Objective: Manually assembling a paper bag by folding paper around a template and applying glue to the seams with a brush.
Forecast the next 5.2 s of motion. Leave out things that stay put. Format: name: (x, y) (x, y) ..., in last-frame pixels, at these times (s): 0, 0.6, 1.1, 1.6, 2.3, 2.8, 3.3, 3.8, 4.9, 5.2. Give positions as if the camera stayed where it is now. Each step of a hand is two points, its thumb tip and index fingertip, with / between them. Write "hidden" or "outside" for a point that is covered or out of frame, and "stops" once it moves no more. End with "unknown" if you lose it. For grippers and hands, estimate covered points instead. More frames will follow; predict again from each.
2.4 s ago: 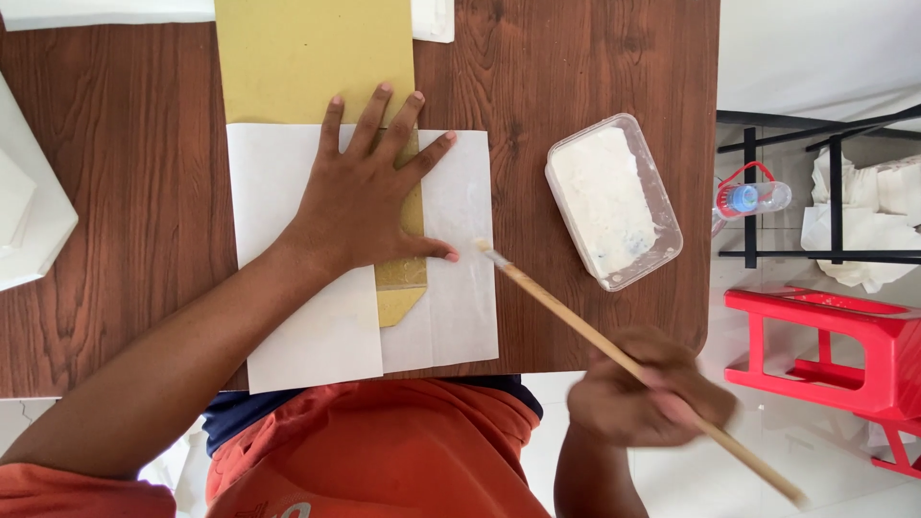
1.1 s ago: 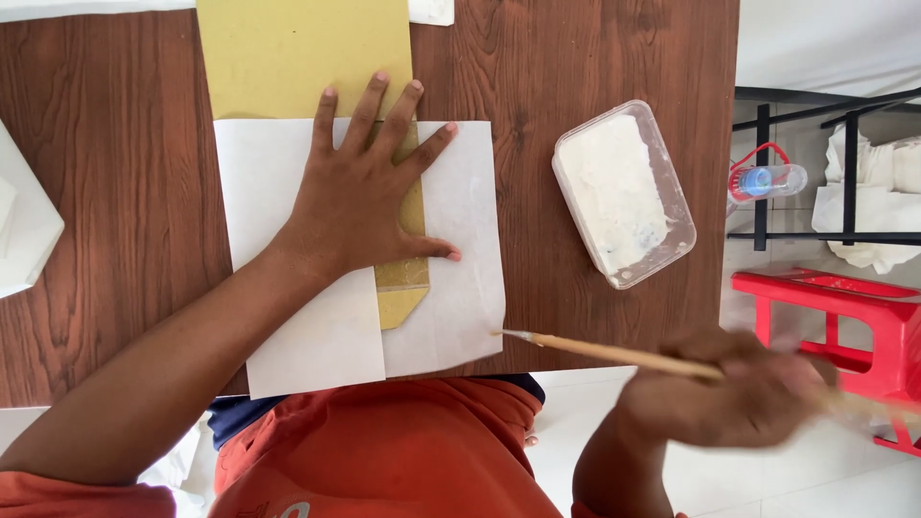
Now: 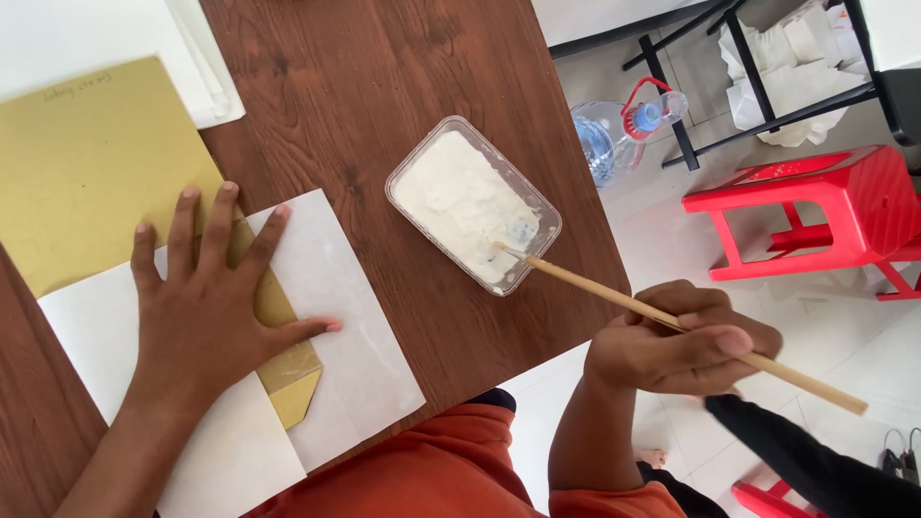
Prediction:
wooden glue brush: (676, 324) (587, 414) (519, 481) (525, 457) (521, 449) (532, 443) (509, 407) (526, 412) (508, 182) (485, 194)
left hand: (337, 331)/(280, 212) (334, 329)/(274, 206) (333, 333)/(270, 209) (334, 333)/(272, 207) (337, 333)/(273, 209) (338, 333)/(274, 209) (337, 331)/(274, 207) (337, 329)/(274, 205) (316, 276)/(264, 205) (274, 251)/(271, 227)
right hand: (742, 332)/(697, 324) (685, 454)/(645, 408) outside/(591, 492) (607, 516)/(585, 466) (570, 477)/(551, 437) (581, 475)/(560, 431) (567, 432)/(546, 416) (584, 441)/(562, 410) (537, 117)/(541, 138) (519, 128)/(525, 160)

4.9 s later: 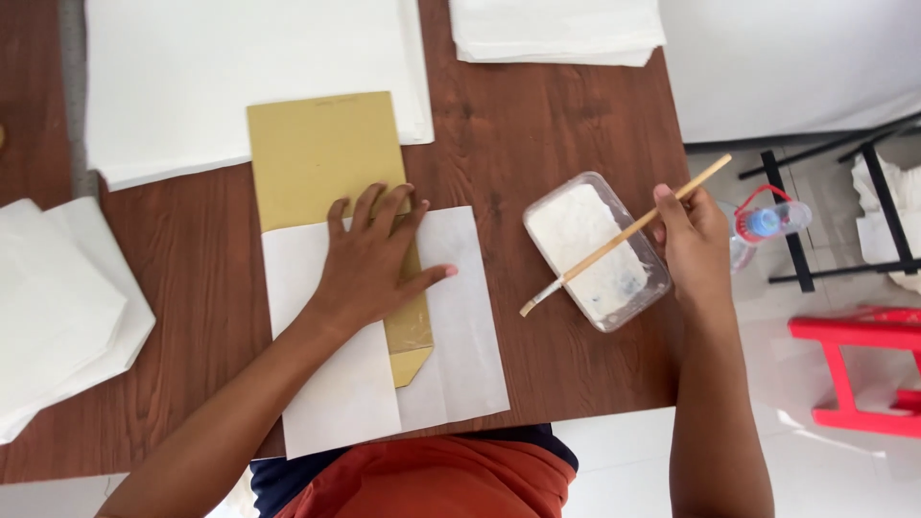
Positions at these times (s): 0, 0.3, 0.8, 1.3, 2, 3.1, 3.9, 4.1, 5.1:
wooden glue brush: (626, 235) (605, 240) (593, 241) stops
white paper sheet folded into a bag: (381, 331) (384, 331) (378, 327) (360, 338) (364, 348) (361, 351) (362, 351) (364, 351) (371, 345)
left hand: (448, 271)/(425, 209) (422, 244)/(423, 227) (414, 228)/(417, 225) (358, 217)/(368, 199) (324, 376)/(323, 281) (323, 391)/(326, 295) (327, 391)/(326, 294) (327, 391)/(329, 295) (333, 277)/(359, 248)
right hand: (663, 188)/(662, 206) (646, 193)/(643, 221) (580, 374)/(577, 379) (462, 348)/(446, 330) (435, 349)/(425, 298) (422, 348)/(409, 295) (397, 327)/(385, 273) (401, 326)/(384, 275) (384, 444)/(365, 382)

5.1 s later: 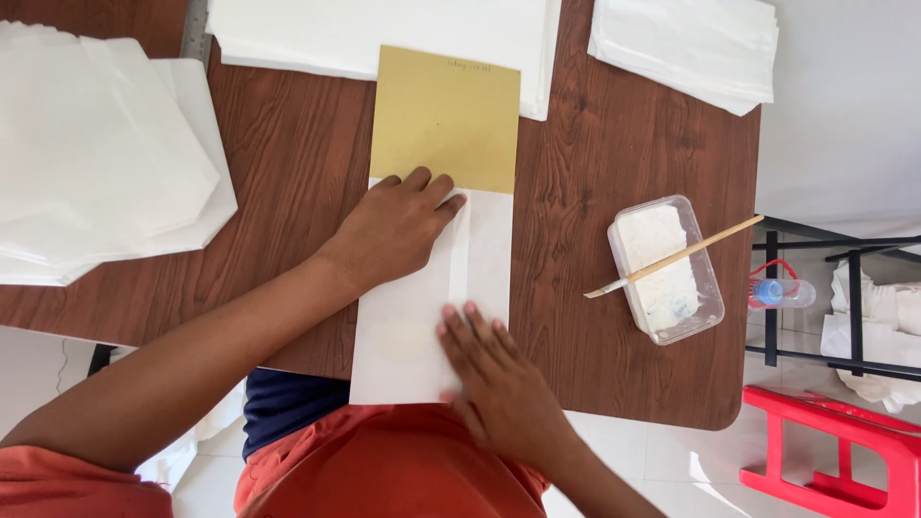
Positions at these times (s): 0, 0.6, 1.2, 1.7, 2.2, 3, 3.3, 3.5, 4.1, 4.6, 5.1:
white paper sheet folded into a bag: (433, 295) (437, 285) (434, 279) (422, 274) (423, 276) (420, 278) (423, 274) (423, 275) (424, 258) stops
yellow cardboard template: (443, 158) (443, 158) (440, 149) (437, 147) (443, 147) (436, 150) (436, 149) (437, 137) stops
left hand: (422, 218)/(456, 198) (415, 209)/(454, 183) (409, 389)/(416, 337) (382, 381)/(405, 354) (365, 369)/(390, 344) (380, 318)/(405, 277) (406, 300)/(417, 289) (417, 284)/(412, 283) (415, 242)/(413, 242) (417, 237)/(417, 231) (407, 264)/(431, 237)
right hand: (442, 390)/(439, 326) (483, 428)/(469, 401) (526, 350)/(513, 360) (528, 350)/(515, 359) (529, 349)/(514, 358) (453, 316)/(447, 316) (461, 304)/(453, 309) (454, 292)/(448, 287) (442, 249)/(447, 256) (440, 248)/(453, 259) (440, 245)/(458, 259)

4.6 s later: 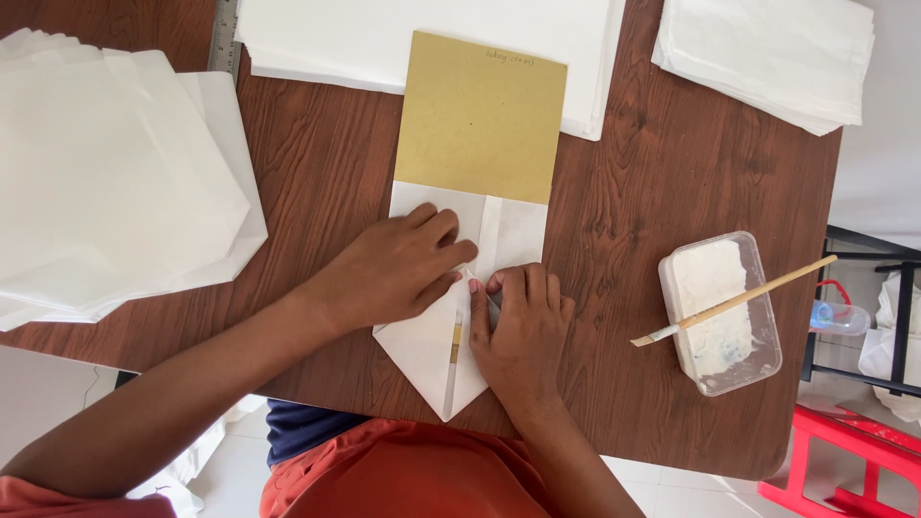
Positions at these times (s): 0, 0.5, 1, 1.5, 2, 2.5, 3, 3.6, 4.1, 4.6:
left hand: (455, 273)/(455, 265) (444, 304)/(470, 274) (440, 289)/(478, 260) (440, 295)/(478, 263) (441, 292)/(478, 267) (440, 296)/(441, 271) (430, 291)/(431, 297) (417, 298)/(414, 300) stops
right hand: (478, 283)/(491, 296) (478, 281)/(497, 296) (438, 454)/(441, 371) (423, 466)/(418, 371) (443, 414)/(436, 335) (486, 309)/(491, 298) (489, 318)/(488, 306) (490, 307)/(485, 300) (488, 306)/(483, 297) (475, 311)/(465, 304)

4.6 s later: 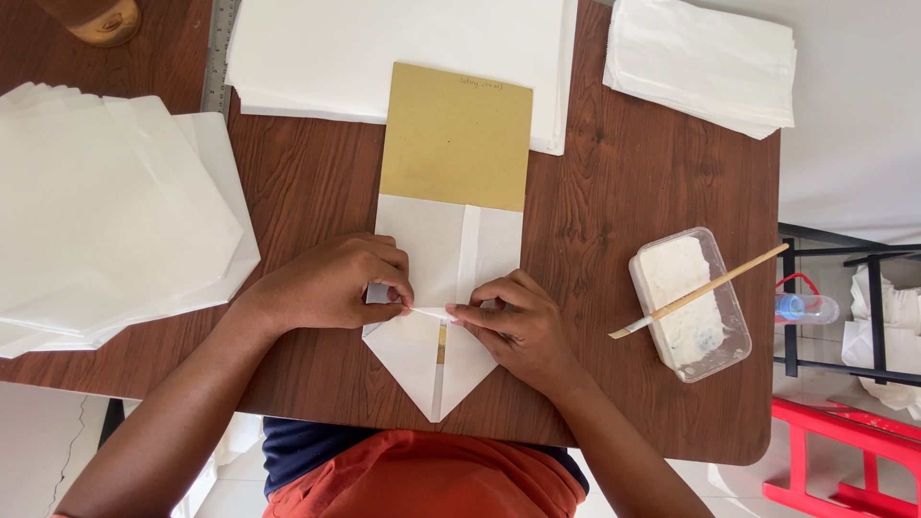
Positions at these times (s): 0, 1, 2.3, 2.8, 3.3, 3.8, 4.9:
left hand: (404, 310)/(406, 312) (393, 314)/(400, 315) (445, 349)/(425, 340) (433, 383)/(425, 336) (431, 396)/(433, 339) (434, 397)/(434, 339) (454, 302)/(442, 291)
right hand: (460, 315)/(450, 307) (469, 324)/(457, 332) (468, 316)/(474, 311) (471, 387)/(442, 357) (470, 397)/(467, 335) (451, 430)/(443, 357) (471, 420)/(468, 374)

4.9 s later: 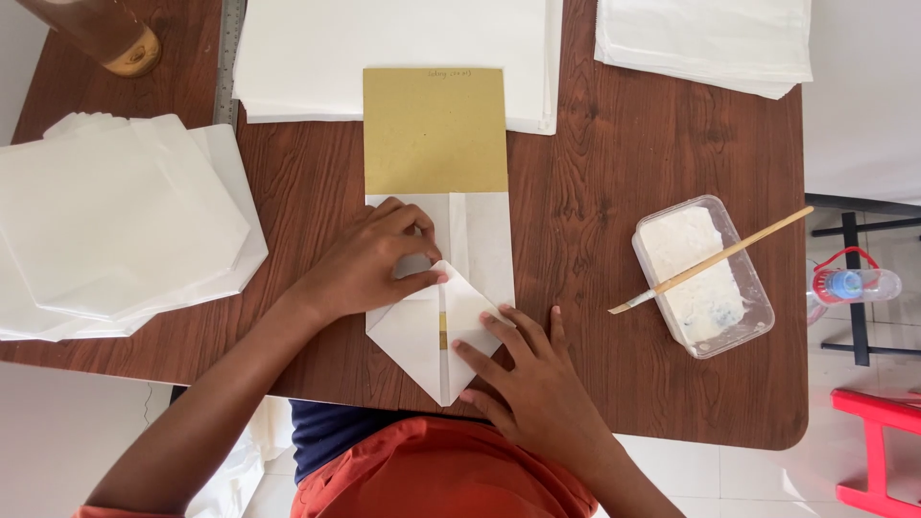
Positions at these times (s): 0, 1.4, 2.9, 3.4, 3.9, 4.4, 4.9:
wooden glue brush: (711, 260) (724, 259) outside (869, 276) (621, 217) (542, 236) (547, 265)
left hand: (442, 279)/(431, 270) (433, 268)/(436, 262) (429, 258)/(434, 256) (441, 267)/(452, 264) (409, 315)/(440, 269) (415, 322)/(454, 249) (411, 322)/(453, 249)
right hand: (462, 394)/(459, 349) (773, 216)/(785, 263) outside outside (679, 188)/(669, 203) (584, 215)/(586, 231) (570, 263)/(592, 266)

